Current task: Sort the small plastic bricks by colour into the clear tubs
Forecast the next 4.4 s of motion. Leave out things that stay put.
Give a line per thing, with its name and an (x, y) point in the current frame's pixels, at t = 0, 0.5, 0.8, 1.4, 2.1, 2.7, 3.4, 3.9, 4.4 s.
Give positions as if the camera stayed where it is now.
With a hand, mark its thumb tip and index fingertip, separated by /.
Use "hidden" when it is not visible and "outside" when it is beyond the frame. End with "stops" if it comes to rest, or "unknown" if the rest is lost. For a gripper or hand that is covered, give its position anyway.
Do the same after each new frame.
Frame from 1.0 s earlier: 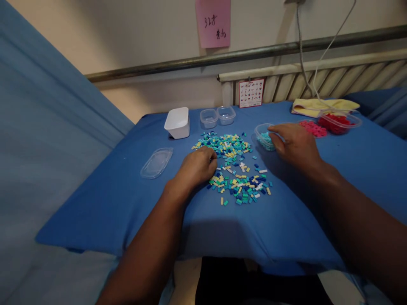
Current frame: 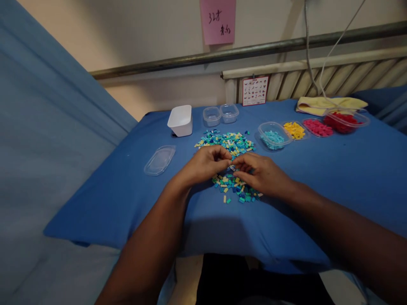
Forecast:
light blue brick: (230, 162) (244, 155) (260, 140) hidden hidden hidden hidden hidden hidden
left hand: (232, 164)/(230, 163) (244, 154)/(244, 144) (231, 149)/(237, 143) (228, 159)/(232, 157) (227, 163)/(231, 166) (226, 170)/(233, 169) (227, 169)/(233, 168) (240, 154)/(240, 152) (243, 152)/(239, 147)
right hand: (236, 173)/(232, 168) (243, 157)/(237, 157) (261, 141)/(256, 141) (260, 141)/(253, 138) (239, 163)/(234, 162) (240, 167)/(235, 166) (241, 166)/(237, 165) (239, 155)/(236, 152) (241, 153)/(241, 148)

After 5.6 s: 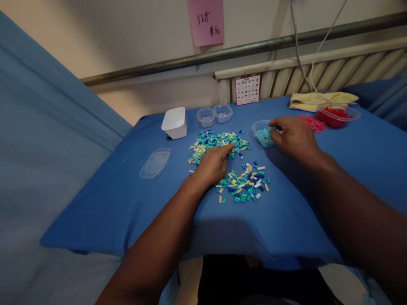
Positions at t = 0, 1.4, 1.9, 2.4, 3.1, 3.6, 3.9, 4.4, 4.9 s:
light blue brick: hidden hidden (224, 156) (232, 154) (235, 154) hidden hidden hidden hidden
left hand: (224, 158)/(235, 146) (219, 165)/(223, 165) (224, 157)/(225, 158) (234, 156)/(234, 153) (234, 158)/(236, 158) (196, 138)/(199, 135) (193, 136)/(199, 139) (207, 149)/(210, 144) (215, 150)/(218, 145)
right hand: (272, 131)/(268, 126) (239, 156)/(233, 155) (240, 156)/(238, 159) (235, 157)/(235, 156) (234, 158)/(235, 153) (267, 130)/(263, 123) (241, 151)/(235, 142) (236, 164)/(232, 153) (229, 164)/(226, 151)

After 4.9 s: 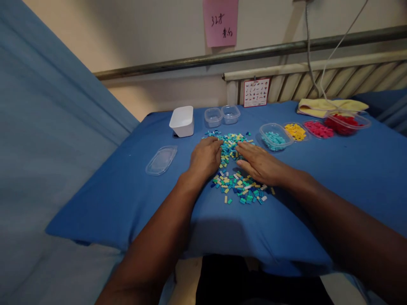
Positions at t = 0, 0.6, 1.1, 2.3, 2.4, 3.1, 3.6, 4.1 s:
left hand: (221, 149)/(224, 145) (233, 166)/(237, 154) (219, 159)/(222, 162) (219, 173)/(227, 172) (219, 173)/(224, 174) (230, 163)/(231, 165) (239, 155)/(238, 155) (239, 158)/(245, 153)
right hand: (236, 165)/(232, 151) (246, 168)/(237, 157) (246, 159)/(240, 158) (245, 165)/(240, 167) (247, 167)/(239, 169) (244, 169)/(237, 174) (238, 156)/(239, 153) (237, 157)/(241, 152)

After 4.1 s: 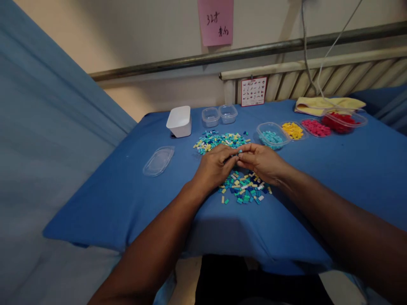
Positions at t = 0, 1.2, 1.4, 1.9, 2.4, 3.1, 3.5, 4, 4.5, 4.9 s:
left hand: (236, 158)/(242, 153) (209, 164)/(216, 163) (207, 162)/(212, 165) (210, 160)/(214, 162) (208, 162)/(210, 165) (237, 159)/(237, 157) (204, 154)/(205, 155) (205, 165)/(203, 168) (215, 161)/(217, 164) (216, 163)/(220, 165)

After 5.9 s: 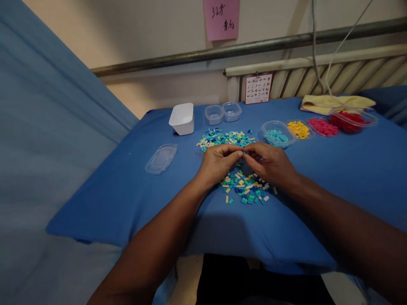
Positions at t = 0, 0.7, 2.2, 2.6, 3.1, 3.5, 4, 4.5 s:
light blue brick: (244, 152) (258, 141) hidden hidden hidden hidden hidden hidden
left hand: (244, 153)/(243, 150) (236, 149)/(238, 137) (216, 159)/(220, 160) (214, 163)/(220, 161) (212, 162)/(220, 160) (222, 161)/(227, 161) stops
right hand: (244, 157)/(240, 156) (259, 145)/(258, 143) (246, 160)/(233, 150) (238, 163)/(233, 161) (235, 168)/(232, 166) (234, 167)/(236, 167) (237, 163)/(232, 160) (239, 160)/(235, 159)

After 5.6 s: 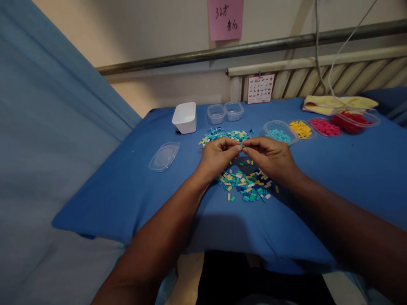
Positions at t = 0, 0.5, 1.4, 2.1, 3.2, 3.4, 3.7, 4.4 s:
left hand: (241, 146)/(239, 146) (224, 153)/(229, 152) (221, 154)/(227, 152) (221, 151)/(228, 149) (229, 160)/(238, 158) (231, 161)/(238, 160) (234, 159)/(240, 160) (242, 150)/(250, 151)
right hand: (246, 149)/(241, 145) (281, 134)/(277, 128) (248, 158)/(235, 150) (256, 150)/(246, 144) (243, 160)/(235, 155) (243, 162)/(238, 158) (243, 161)/(238, 157) (242, 153)/(240, 147)

